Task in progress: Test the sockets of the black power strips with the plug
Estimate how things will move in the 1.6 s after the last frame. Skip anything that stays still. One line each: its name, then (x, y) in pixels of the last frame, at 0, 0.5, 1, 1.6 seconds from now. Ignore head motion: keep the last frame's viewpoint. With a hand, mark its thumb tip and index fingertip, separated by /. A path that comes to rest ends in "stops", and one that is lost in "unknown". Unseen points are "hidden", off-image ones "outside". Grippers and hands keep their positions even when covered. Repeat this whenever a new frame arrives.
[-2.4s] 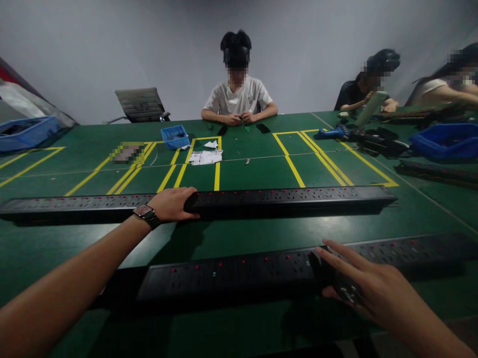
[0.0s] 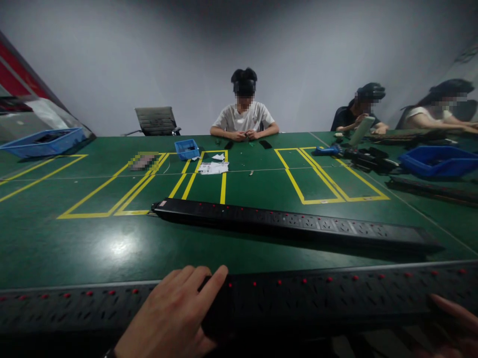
long black power strip: (243, 300) (250, 300) (245, 302) (230, 301)
shorter black power strip with switch: (288, 224) (288, 224) (288, 224) (260, 207)
left hand: (213, 315)/(226, 271) (230, 316)/(240, 274) (255, 242)/(255, 207) (247, 215)/(243, 195)

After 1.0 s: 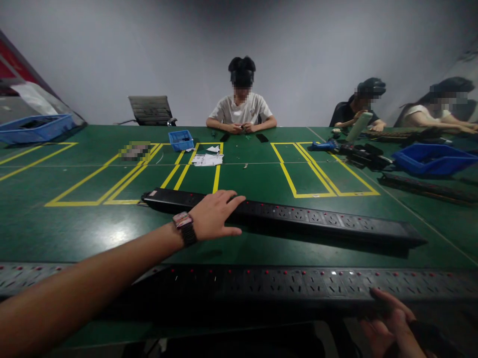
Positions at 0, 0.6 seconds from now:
long black power strip: (232, 288) (217, 287)
shorter black power strip with switch: (278, 216) (251, 198)
left hand: (242, 232)/(245, 198) (238, 206)/(235, 187)

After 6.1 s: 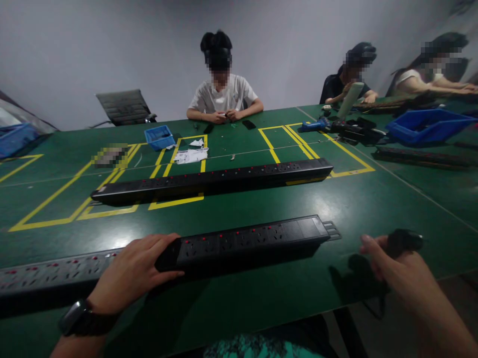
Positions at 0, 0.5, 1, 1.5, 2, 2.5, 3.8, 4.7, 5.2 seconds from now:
long black power strip: (86, 276) (97, 272) (106, 267) (105, 267) (97, 272) (95, 272) (110, 273) (104, 274) (102, 275)
black plug with cable: (405, 242) (431, 265) (274, 232) (269, 233) (267, 234) (266, 234) (271, 233) (274, 236) (274, 235)
left hand: (178, 268)/(179, 238) (174, 264)/(174, 236) (188, 262)/(184, 234) (188, 261)/(184, 234) (188, 262)/(184, 233) (188, 262)/(184, 233) (212, 262)/(205, 233) (165, 266)/(157, 242) (163, 266)/(153, 243)
right hand: (359, 237)/(363, 253) (422, 270)/(402, 294) (279, 227)/(276, 251) (271, 228)/(267, 252) (272, 226)/(268, 249) (270, 227)/(265, 256) (274, 228)/(274, 258) (277, 231)/(278, 261) (277, 231)/(278, 261)

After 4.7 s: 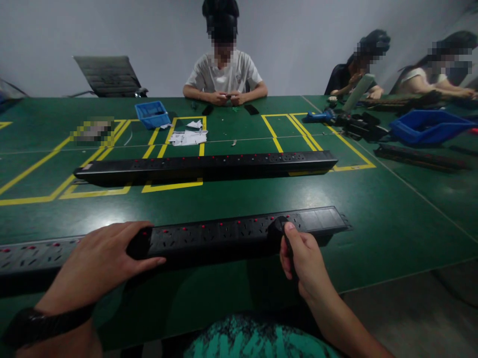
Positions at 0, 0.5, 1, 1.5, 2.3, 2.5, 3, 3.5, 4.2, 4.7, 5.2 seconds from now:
long black power strip: (97, 258) (94, 259) (94, 258) (91, 259) (116, 259) (117, 259) (116, 259) (111, 259) (112, 259) (113, 258) (116, 257)
black plug with cable: (282, 226) (282, 225) (283, 225) (295, 231) (287, 227) (286, 228) (285, 229) (285, 229) (284, 229) (285, 228) (311, 228)
left hand: (164, 251)/(155, 227) (162, 251)/(150, 227) (162, 251)/(149, 227) (161, 251)/(150, 227) (182, 255)/(171, 228) stops
right hand: (286, 222)/(284, 250) (285, 221)/(284, 250) (286, 221)/(284, 251) (304, 230)/(298, 268) (292, 226)/(289, 256) (291, 226)/(288, 255) (288, 225)/(286, 254) (289, 225)/(286, 255) (289, 225)/(286, 255) (290, 227)/(287, 256) (321, 236)/(309, 272)

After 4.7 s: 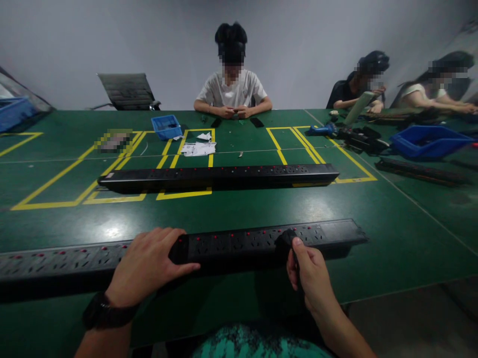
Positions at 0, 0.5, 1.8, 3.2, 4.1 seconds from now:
black plug with cable: (288, 238) (312, 238) (270, 241) (256, 241) (252, 241)
right hand: (293, 237)/(290, 264) (321, 246)/(310, 279) (274, 239)/(271, 267) (259, 240)/(258, 271) (256, 239)/(251, 269)

